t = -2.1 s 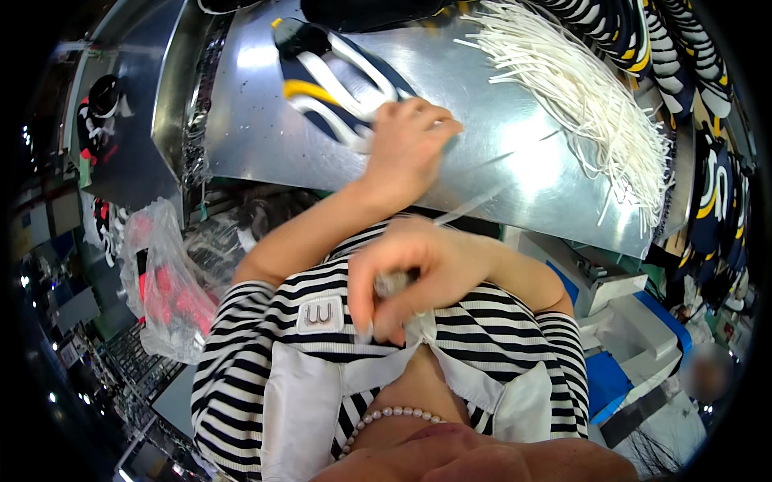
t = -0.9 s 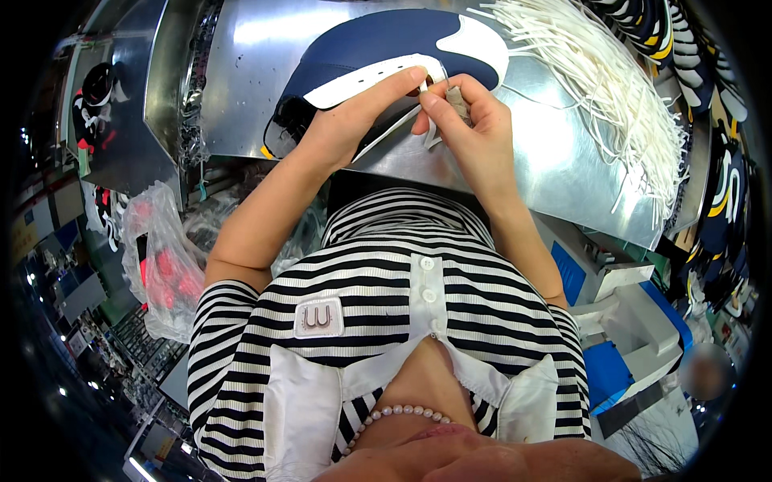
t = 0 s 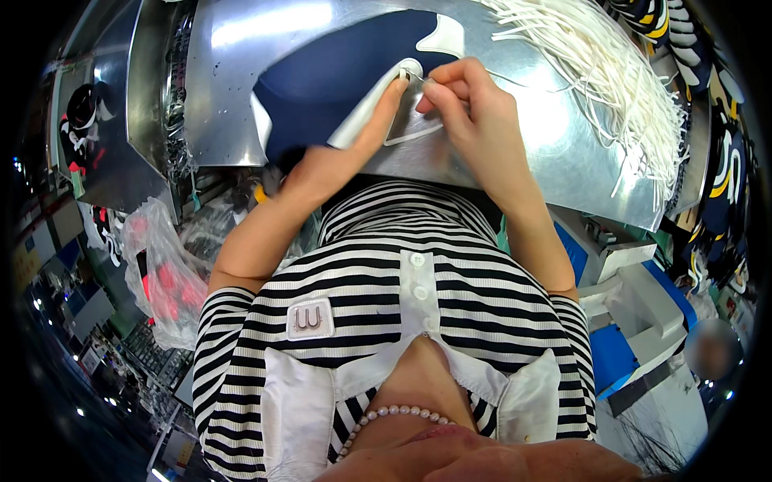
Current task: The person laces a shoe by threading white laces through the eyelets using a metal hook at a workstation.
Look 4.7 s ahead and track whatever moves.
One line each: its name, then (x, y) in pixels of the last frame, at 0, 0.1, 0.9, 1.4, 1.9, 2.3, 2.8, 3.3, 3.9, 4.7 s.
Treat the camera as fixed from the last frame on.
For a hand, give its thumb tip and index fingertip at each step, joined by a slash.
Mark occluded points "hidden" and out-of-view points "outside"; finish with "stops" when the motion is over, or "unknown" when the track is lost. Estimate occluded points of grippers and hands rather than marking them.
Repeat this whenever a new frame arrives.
navy, white and yellow shoe upper: (350, 82) (356, 111) (341, 62) (357, 23) outside (403, 30) (403, 30) (403, 30) (382, 78) (382, 87)
white shoelace: (410, 133) (417, 131) (405, 104) (393, 47) (470, 156) (525, 94) (563, 78) (544, 15) (410, 68) (418, 63)
metal lacing hook tool: (427, 82) (426, 77) (491, 45) (427, 81) (490, 210) (596, 91) (622, 38) (562, 9) (439, 50) (432, 97)
left hand: (404, 91)/(406, 78) (410, 99)/(416, 74) (363, 100)/(362, 72) (345, 67)/(349, 51) outside (465, 102)/(480, 76) (560, 144)/(553, 153) (544, 149)/(559, 145) (388, 86)/(380, 70) (403, 74)/(382, 76)
right hand: (427, 89)/(436, 82) (420, 83)/(431, 71) (451, 42)/(462, 33) (397, 81)/(400, 83) (473, 218)/(475, 210) (561, 82)/(553, 71) (602, 11)/(595, 20) outside (403, 51)/(408, 47) (429, 102)/(434, 98)

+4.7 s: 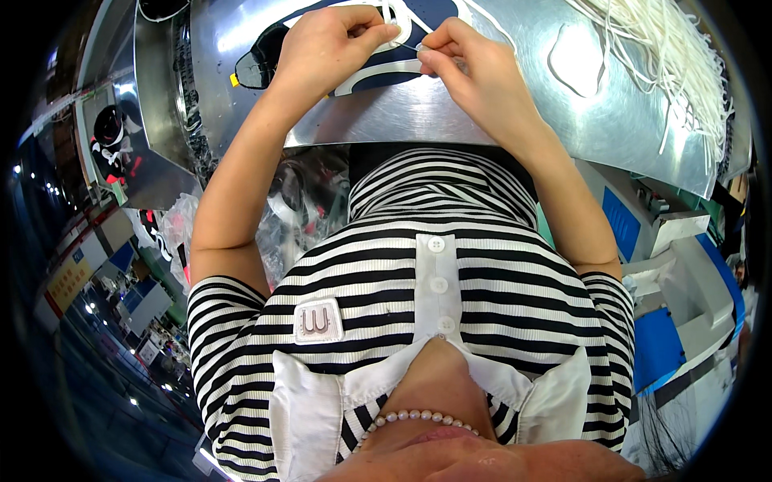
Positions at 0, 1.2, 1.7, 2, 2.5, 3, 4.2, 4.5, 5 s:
navy, white and yellow shoe upper: (368, 51) (332, 38) (349, 51) (352, 45) (368, 29) (379, 25) (351, 43) (352, 42) (355, 38)
white shoelace: (408, 19) (404, 101) (415, 102) (412, 88) (287, 34) (291, 40) (422, 87) (420, 79) (426, 74)
metal lacing hook tool: (427, 51) (489, 2) (493, 9) (495, 11) (525, 14) (533, 22) (420, 31) (430, 44) (422, 30)
left hand: (393, 33)/(374, 40) (361, 38)/(373, 44) (371, 32)/(376, 26) (348, 32)/(350, 29) (178, 78)/(177, 77) (157, 92)/(158, 89) (387, 40)/(386, 44) (390, 45)/(386, 48) (390, 41)/(394, 56)
right hand: (424, 56)/(431, 52) (447, 15)/outside (457, 19)/(478, 6) (451, 17)/(477, 7) (485, 10)/(509, 15) (498, 19)/(515, 25) (400, 48)/(411, 16) (426, 52)/(428, 39) (427, 30)/(434, 25)

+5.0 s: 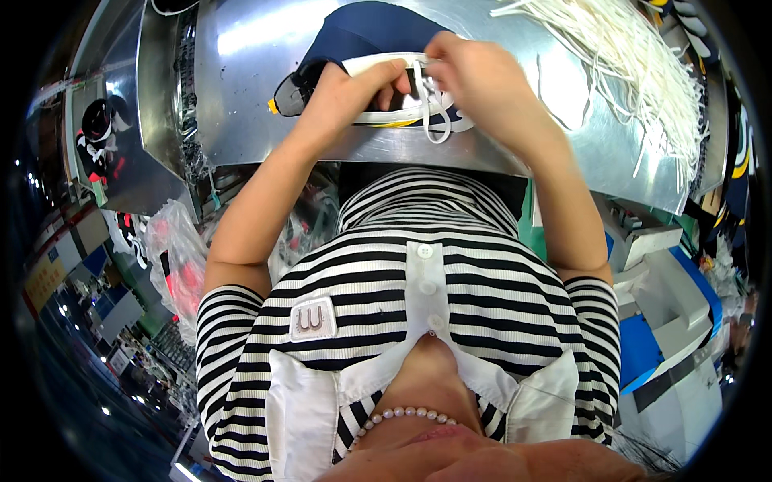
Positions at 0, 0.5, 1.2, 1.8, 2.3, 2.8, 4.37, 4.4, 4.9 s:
navy, white and yellow shoe upper: (376, 65) (377, 57) (379, 77) (385, 73) (388, 74) (382, 76) (372, 89) (373, 89) (372, 68)
white shoelace: (432, 104) (437, 92) (412, 70) (423, 65) (415, 89) (389, 96) (419, 109) (420, 109) (389, 92)
metal lacing hook tool: (432, 61) (430, 19) (443, 68) (426, 99) (443, 94) (403, 100) (427, 91) (428, 91) (393, 75)
left hand: (403, 70)/(404, 84) (405, 70)/(401, 63) (396, 104)/(385, 88) (399, 100)/(394, 82) (410, 121)/(405, 112) (398, 131)/(396, 123) (388, 96)/(372, 75) (388, 96)/(372, 75) (390, 104)/(388, 72)
right hand: (437, 63)/(442, 58) (424, 27)/(424, 17) (442, 81)/(440, 66) (429, 106)/(434, 96) (430, 102)/(431, 88) (400, 107)/(394, 94) (426, 98)/(435, 91) (426, 98)/(435, 91) (391, 95)/(403, 71)

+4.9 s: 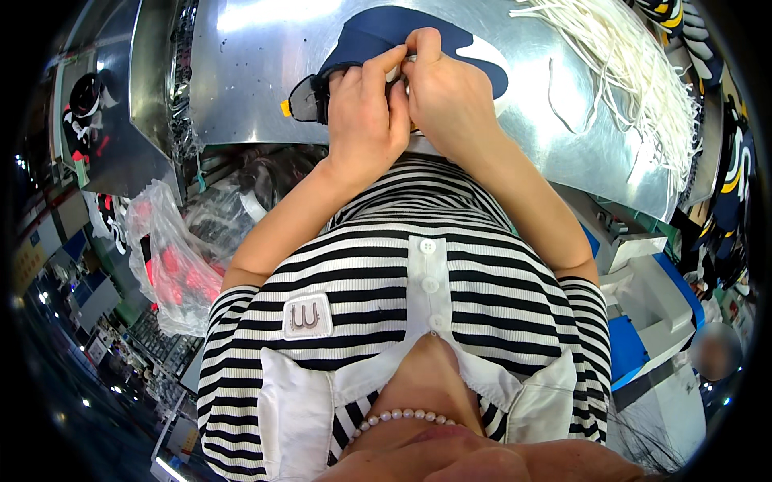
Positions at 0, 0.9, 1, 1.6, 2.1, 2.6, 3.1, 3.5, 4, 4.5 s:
navy, white and yellow shoe upper: (388, 51) (411, 53) (412, 48) (417, 21) (412, 42) (412, 41) (414, 46) (415, 53) (402, 57) (418, 62)
white shoelace: (403, 77) (448, 65) (456, 64) (461, 45) (462, 43) (463, 52) (465, 52) (457, 76) (440, 103) (441, 94)
metal lacing hook tool: (408, 60) (479, 102) (482, 113) (479, 95) (497, 49) (504, 79) (471, 84) (496, 121) (448, 68) (453, 57)
left hand: (402, 89)/(405, 56) (430, 97)/(425, 69) (432, 79)/(430, 58) (433, 60)/(441, 42) (432, 60)/(429, 48) (443, 72)/(430, 50) (444, 84)/(431, 65) (433, 97)/(431, 85) (424, 96)/(428, 88) (430, 108)/(438, 92)
right hand: (403, 80)/(419, 57) (457, 106)/(473, 101) (457, 118)/(469, 114) (448, 109)/(441, 105) (471, 49)/(473, 38) (481, 73)/(493, 60) (467, 91)/(478, 87) (483, 110)/(499, 95) (453, 82)/(450, 65) unknown

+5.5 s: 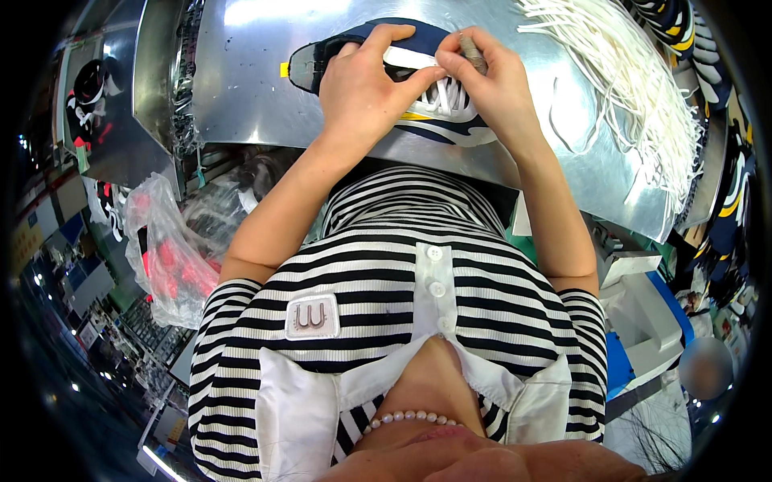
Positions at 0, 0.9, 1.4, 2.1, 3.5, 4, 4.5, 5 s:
navy, white and yellow shoe upper: (401, 77) (405, 78) (415, 69) (420, 73) (421, 55) (420, 49) (424, 53) (430, 83)
white shoelace: (446, 92) (429, 90) (447, 75) (445, 80) (447, 54) (448, 47) (458, 50) (470, 88)
metal lacing hook tool: (470, 52) (446, 64) (487, 61) (480, 90) (475, 78) (473, 77) (464, 89) (527, 77)
left hand: (438, 79)/(404, 38) (415, 66)/(415, 31) (433, 65)/(410, 10) (434, 58)/(431, 29) (423, 86)/(415, 61) (439, 86)/(423, 62) (435, 89)/(430, 62) (438, 121)/(446, 102)
right hand: (445, 58)/(449, 55) (451, 74)/(455, 64) (469, 56)/(475, 40) (448, 95)/(446, 81) (449, 70)/(452, 67) (446, 67)/(456, 59) (457, 96)/(468, 96) (512, 85)/(509, 81)

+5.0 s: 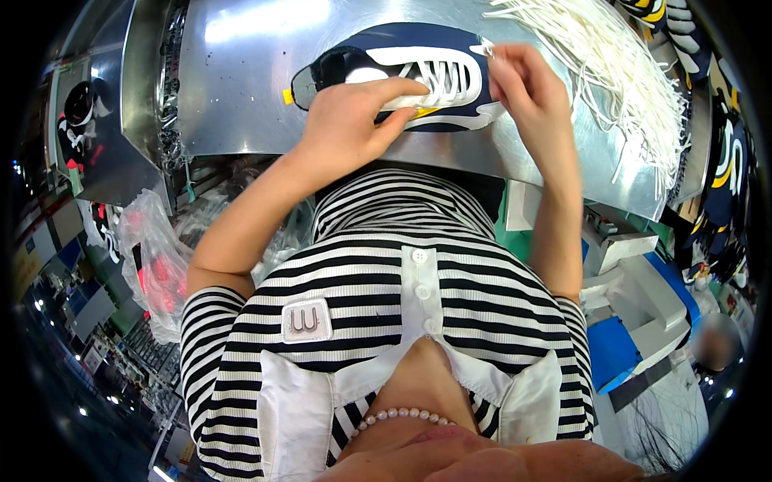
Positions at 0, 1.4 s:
navy, white and yellow shoe upper: (401, 77) outside
white shoelace: (442, 80) outside
metal lacing hook tool: (497, 63) (520, 102)
left hand: (411, 114)/(417, 94) outside
right hand: (482, 72)/(480, 69) (502, 102)/(510, 97)

